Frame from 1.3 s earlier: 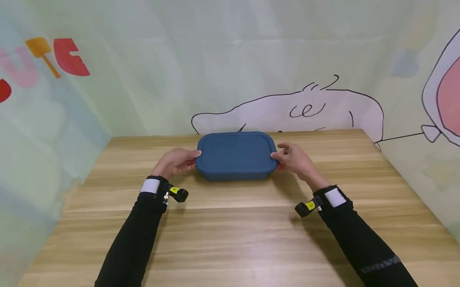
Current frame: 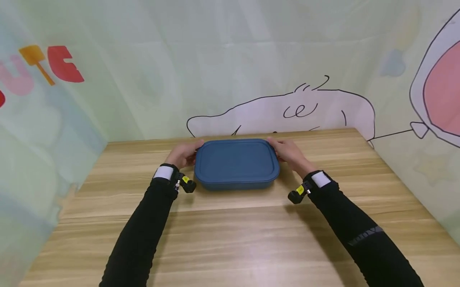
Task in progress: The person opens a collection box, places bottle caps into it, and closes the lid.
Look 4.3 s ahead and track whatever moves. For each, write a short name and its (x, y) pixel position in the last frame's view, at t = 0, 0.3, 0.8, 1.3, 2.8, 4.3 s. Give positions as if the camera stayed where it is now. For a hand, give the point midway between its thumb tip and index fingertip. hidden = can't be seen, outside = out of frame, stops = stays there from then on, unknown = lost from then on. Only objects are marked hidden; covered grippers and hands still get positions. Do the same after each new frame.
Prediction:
left hand: (208, 146) (209, 146) (209, 147) (205, 162) (206, 163) unknown
right hand: (273, 144) (271, 145) (272, 145) (278, 157) (278, 159) unknown

